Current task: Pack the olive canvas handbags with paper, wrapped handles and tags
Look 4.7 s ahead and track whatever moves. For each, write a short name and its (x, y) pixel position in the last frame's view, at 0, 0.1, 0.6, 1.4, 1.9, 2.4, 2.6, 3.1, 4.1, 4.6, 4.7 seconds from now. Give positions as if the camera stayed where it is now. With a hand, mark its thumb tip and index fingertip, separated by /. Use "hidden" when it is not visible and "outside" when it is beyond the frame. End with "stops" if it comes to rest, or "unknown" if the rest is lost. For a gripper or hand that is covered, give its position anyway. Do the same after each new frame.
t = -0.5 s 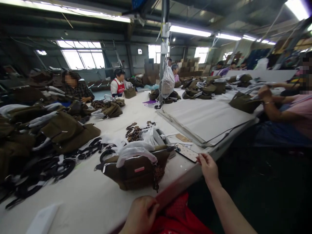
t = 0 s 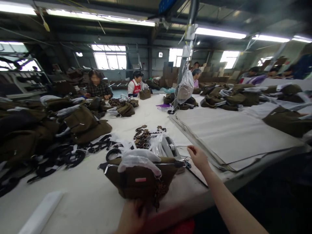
thin plastic tag fastener: (182, 147) (179, 147) hidden hidden (169, 208) (171, 205) (173, 205) (184, 201) hidden hidden hidden
left hand: (145, 206)/(147, 211) (145, 208)/(147, 210) (145, 208)/(150, 201) (145, 206)/(147, 207) (159, 218)/(158, 223) (160, 226)/(159, 233) (162, 226)/(162, 229) (179, 205)/(180, 206) (211, 217)/(209, 202) unknown
right hand: (188, 149)/(187, 149) (182, 149)/(181, 148) (178, 153)/(178, 150) (175, 186)/(178, 185) (177, 201)/(178, 202) (180, 200)/(179, 202) (183, 200)/(182, 202) (190, 209)/(184, 202) (171, 181)/(166, 179) outside/(164, 222) outside/(156, 225)

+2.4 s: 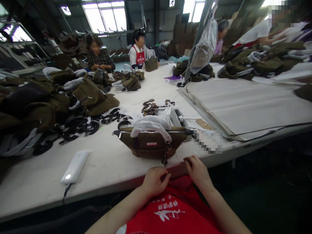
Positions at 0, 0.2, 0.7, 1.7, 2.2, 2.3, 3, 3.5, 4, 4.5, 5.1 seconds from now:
olive canvas handbag with white-wrapped handles: (152, 141) (152, 141) (152, 141) (152, 141) (152, 141) (152, 141) (152, 141) (152, 141) (152, 141) (143, 140) (146, 140)
thin plastic tag fastener: (177, 163) (180, 163) (191, 161) hidden hidden hidden (186, 184) (184, 169) (170, 150) (173, 155) (178, 164)
left hand: (168, 175)/(168, 179) (170, 175)/(170, 177) (186, 164)/(186, 164) (218, 171)/(218, 161) unknown
right hand: (187, 160)/(185, 161) (190, 160)/(188, 161) (196, 166)/(191, 161) (179, 146)/(175, 144) (186, 191)/(174, 172) (180, 190)/(167, 174) (187, 185)/(184, 191) (200, 176)/(195, 179) (176, 155)/(174, 155) (176, 159)/(173, 161) (188, 166)/(181, 167)

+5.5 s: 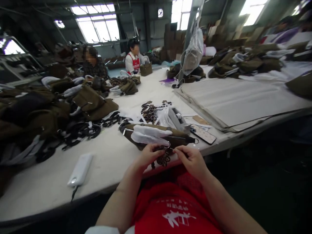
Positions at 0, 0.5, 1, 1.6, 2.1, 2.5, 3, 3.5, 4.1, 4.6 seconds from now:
olive canvas handbag with white-wrapped handles: (157, 140) (158, 135) (159, 135) (158, 135) (158, 134) (157, 134) (156, 134) (157, 134) stops
thin plastic tag fastener: (172, 149) (169, 146) (169, 144) (166, 144) (168, 142) (166, 143) (163, 148) (168, 144) (166, 141) hidden
left hand: (168, 152)/(169, 147) (167, 148)/(166, 144) (167, 148)/(166, 144) (166, 149)/(166, 147) (167, 142)/(165, 150) (162, 141)/(162, 145) (162, 146)/(161, 152) (163, 145)/(165, 144) (163, 142)/(165, 144) (156, 131)/(154, 134)
right hand: (177, 150)/(174, 153) (173, 147)/(171, 149) (173, 145)/(171, 148) (168, 146)/(166, 150) (169, 143)/(168, 149) (169, 145)/(168, 150) (168, 152)/(164, 150) (172, 146)/(171, 149) (169, 144)/(168, 147) (169, 138)/(170, 131)

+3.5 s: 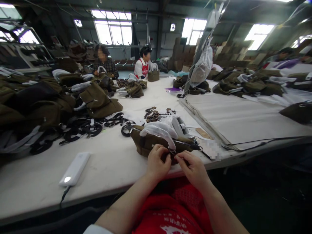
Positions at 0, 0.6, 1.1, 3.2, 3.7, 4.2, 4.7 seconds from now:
olive canvas handbag with white-wrapped handles: (160, 142) (160, 142) (161, 141) (160, 146) (162, 148) stops
left hand: (168, 155)/(169, 154) (168, 153)/(169, 155) (163, 141)/(160, 142) unknown
right hand: (178, 158)/(175, 161) (174, 155)/(172, 158) (175, 149)/(176, 141) (190, 148)/(189, 147) (188, 152)/(188, 151) (187, 150)/(186, 151) (190, 151)/(188, 153)

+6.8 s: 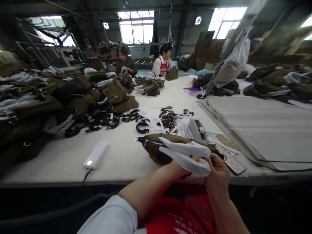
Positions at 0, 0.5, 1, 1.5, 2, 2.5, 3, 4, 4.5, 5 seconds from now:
olive canvas handbag with white-wrapped handles: (176, 153) (178, 153) (176, 157) (181, 160) (162, 154) (147, 157) (144, 157) (141, 147) (139, 139) (137, 139)
left hand: (201, 160)/(203, 153) (170, 157)/(166, 147) (174, 136)/(172, 141) (199, 156)/(191, 147) (144, 118)/(138, 125) (148, 127)/(145, 133) (145, 134)/(146, 139) (144, 142)/(142, 147) (141, 137)/(139, 143) (141, 139)/(140, 144)
right hand: (203, 153)/(202, 154) (197, 166)/(202, 153) (207, 143)/(204, 154) (198, 151)/(196, 144) (215, 209)/(209, 203) (197, 168)/(200, 165) (196, 154)/(196, 153) (160, 129)/(159, 126) (156, 116)/(156, 117) (153, 119)/(154, 116)

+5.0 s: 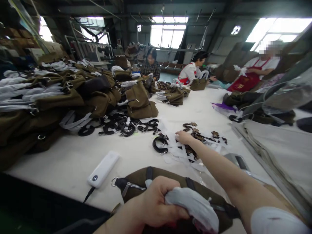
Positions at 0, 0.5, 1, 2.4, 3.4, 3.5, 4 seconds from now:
olive canvas handbag with white-wrapped handles: (173, 201) (178, 214) outside outside outside outside outside
white paper strip: (179, 143) (188, 153) (277, 162) (177, 230) (197, 194) (199, 196) (202, 210)
left hand: (190, 222)/(175, 210) (197, 230)/(183, 221) (192, 198)/(182, 192) (205, 232)/outside outside outside outside
right hand: (176, 138)/(177, 135) (195, 160)/(198, 163) outside outside outside outside unknown

